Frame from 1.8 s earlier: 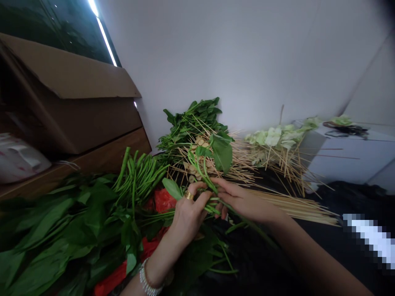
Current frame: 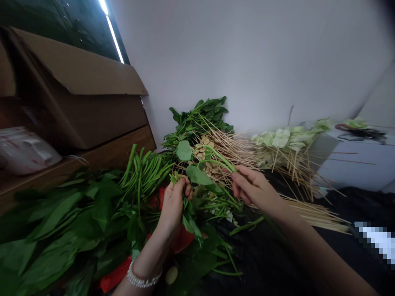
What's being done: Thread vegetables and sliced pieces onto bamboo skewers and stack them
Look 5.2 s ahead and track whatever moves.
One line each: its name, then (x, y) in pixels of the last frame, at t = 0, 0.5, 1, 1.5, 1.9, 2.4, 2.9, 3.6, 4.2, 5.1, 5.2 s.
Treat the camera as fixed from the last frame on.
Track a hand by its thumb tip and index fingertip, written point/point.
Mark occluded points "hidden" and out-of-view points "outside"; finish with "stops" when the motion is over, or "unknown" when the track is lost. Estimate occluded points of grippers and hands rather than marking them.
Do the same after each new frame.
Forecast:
water spinach stalk: (233, 170) (232, 175) (233, 176) (238, 174) (234, 180) (232, 181) (234, 178) (232, 191) (228, 198) (223, 180) (226, 176)
bunch of plucked spinach leaves: (186, 207) (182, 194) (167, 193) (172, 191) (181, 194) (186, 212) (187, 203) (184, 193) (194, 195) (200, 212) (198, 208)
left hand: (187, 178)/(188, 184) (191, 178)/(190, 177) (188, 185)/(191, 171) (186, 183)/(188, 172) (200, 193)/(209, 188) (205, 193)/(205, 202) (202, 196)/(203, 203) (206, 191)/(208, 192) (217, 197)/(215, 187) (204, 181)/(203, 188) (199, 178)/(198, 179)
right hand: (230, 175)/(225, 176) (230, 178)/(229, 187) (229, 182)/(231, 188) (232, 182)/(239, 186) (230, 185)/(236, 191) (228, 184)/(228, 188) (230, 182)/(228, 182) (225, 183)/(220, 183) (219, 190)/(211, 183) (220, 185)/(216, 175) (223, 180)/(222, 173)

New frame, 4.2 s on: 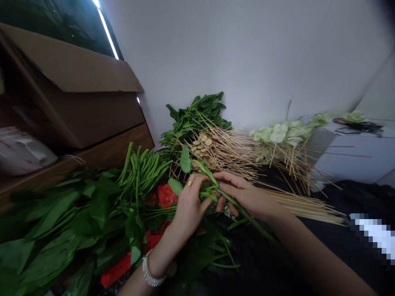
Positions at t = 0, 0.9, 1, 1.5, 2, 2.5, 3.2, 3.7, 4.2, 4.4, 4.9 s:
water spinach stalk: (225, 194) (220, 176) (223, 172) (230, 164) (226, 172) (223, 176) (220, 182) (223, 192) (221, 180) (225, 184) (236, 200)
bunch of plucked spinach leaves: (191, 192) (197, 208) (194, 204) (178, 196) (189, 191) (185, 195) (181, 184) (184, 185) (200, 206) (197, 202) (188, 192)
left hand: (214, 193)/(212, 183) (200, 178)/(200, 185) (195, 175)/(194, 176) (180, 170)/(182, 172) (193, 176)/(195, 174) (184, 177)/(185, 180) (203, 183)/(209, 175) (203, 189)/(209, 182) (204, 182)/(202, 191) (195, 176)/(193, 185) (204, 190)/(211, 180)
right hand: (215, 186)/(208, 179) (217, 181)/(212, 171) (220, 176)/(218, 170) (230, 166)/(228, 167) (225, 173)/(221, 172) (226, 173)/(221, 177) (219, 179)/(215, 183) (217, 183)/(213, 188) (221, 180)/(217, 182) (220, 181)/(216, 183) (224, 193)/(213, 189)

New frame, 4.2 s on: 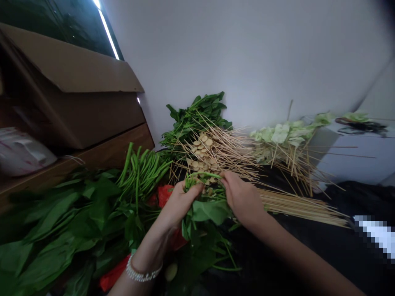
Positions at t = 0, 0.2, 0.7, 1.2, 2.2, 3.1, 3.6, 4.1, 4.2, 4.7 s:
water spinach stalk: (222, 181) (226, 185) (238, 201) (261, 212) (262, 172) (269, 188) hidden hidden hidden hidden
bunch of plucked spinach leaves: (201, 207) (198, 203) (188, 193) (186, 196) (216, 218) (219, 223) (210, 226) (199, 244) (202, 239) (220, 240)
water spinach stalk: hidden hidden hidden hidden (176, 203) (176, 203) (176, 203) (176, 203) (176, 203) (177, 192)
left hand: (205, 183)/(203, 192) (196, 177)/(194, 186) (204, 191)/(212, 181) (211, 200)/(212, 194) (235, 227)/(237, 212) (227, 235)/(228, 204) unknown
right hand: (222, 181)/(218, 183) (221, 182)/(217, 184) (225, 194)/(214, 190) (225, 197)/(219, 199) (247, 162)/(238, 167) (262, 187)/(257, 189) (212, 201)/(207, 188) (215, 261)/(215, 257) (211, 232)/(213, 239) (222, 191)/(215, 191)

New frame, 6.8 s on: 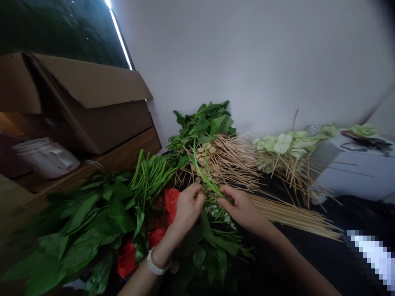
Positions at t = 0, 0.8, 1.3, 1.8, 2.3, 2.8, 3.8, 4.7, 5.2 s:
water spinach stalk: (202, 174) (202, 172) (202, 178) (214, 169) (215, 158) (218, 161) (206, 172) (207, 171) (202, 179)
bunch of plucked spinach leaves: hidden (172, 196) (178, 184) (176, 201) (173, 187) (178, 186) (197, 198) (198, 217) (171, 192)
left hand: (199, 191)/(202, 198) (186, 183)/(188, 177) (199, 188)/(201, 183) (172, 177)/(174, 184) (187, 179)/(183, 167) (192, 183)/(196, 181) (214, 190)/(215, 184) (196, 185)/(199, 191) (183, 179)/(182, 172)
right hand: (220, 199)/(218, 201) (223, 192)/(220, 199) (220, 196)/(218, 204) (226, 194)/(226, 185) (240, 182)/(234, 183) (239, 183)/(237, 189) (222, 190)/(220, 190) (224, 189)/(218, 186) (222, 196)/(217, 188)

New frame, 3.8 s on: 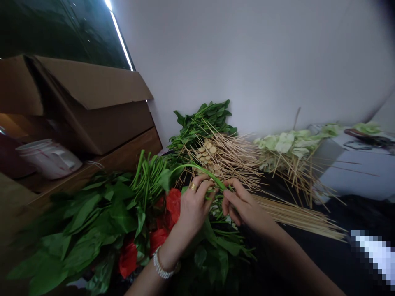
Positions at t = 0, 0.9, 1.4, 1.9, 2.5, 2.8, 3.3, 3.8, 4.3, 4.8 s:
water spinach stalk: (207, 172) (207, 171) (203, 179) (205, 181) (223, 157) (217, 166) (218, 172) (223, 169) (210, 179) (211, 189)
bunch of plucked spinach leaves: (197, 197) (198, 217) (170, 192) (178, 204) (159, 213) (168, 209) (171, 208) (168, 194) (178, 191) (183, 191)
left hand: (215, 190)/(216, 184) (197, 184)/(200, 191) (183, 179)/(183, 172) (188, 184)/(193, 179) (153, 173)/(158, 173) (174, 174)/(173, 165) (179, 181)/(183, 181) (156, 173)/(158, 179) (194, 181)/(196, 175) (198, 189)/(202, 185)
right hand: (222, 190)/(221, 190) (224, 189)/(219, 186) (223, 195)/(218, 188) (224, 196)/(217, 189) (241, 178)/(241, 187) (236, 184)/(236, 193) (237, 186)/(234, 185) (239, 183)/(234, 181) (225, 192)/(221, 193) (220, 196)/(216, 197)

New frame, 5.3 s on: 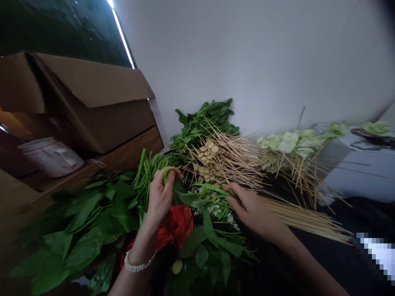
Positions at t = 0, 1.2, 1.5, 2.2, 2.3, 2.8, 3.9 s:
water spinach stalk: (221, 192) (220, 200) (239, 183) (231, 188) (230, 188) (237, 195) hidden
bunch of plucked spinach leaves: (180, 191) (205, 230) (204, 223) (221, 247) stops
small spinach sprig: hidden hidden hidden (202, 203) (205, 194) (202, 192) hidden
left hand: (176, 172)/(182, 175) (202, 193)/(201, 203) (195, 189)/(197, 199) (218, 212)/(226, 211) (210, 200)/(213, 199) (201, 183)/(205, 181) (132, 186)/(136, 181)
right hand: (228, 197)/(224, 195) (220, 201)/(218, 210) (238, 186)/(236, 193) (232, 189)/(228, 189) (231, 190)/(227, 190) (235, 181)/(231, 183) (222, 193)/(219, 190)

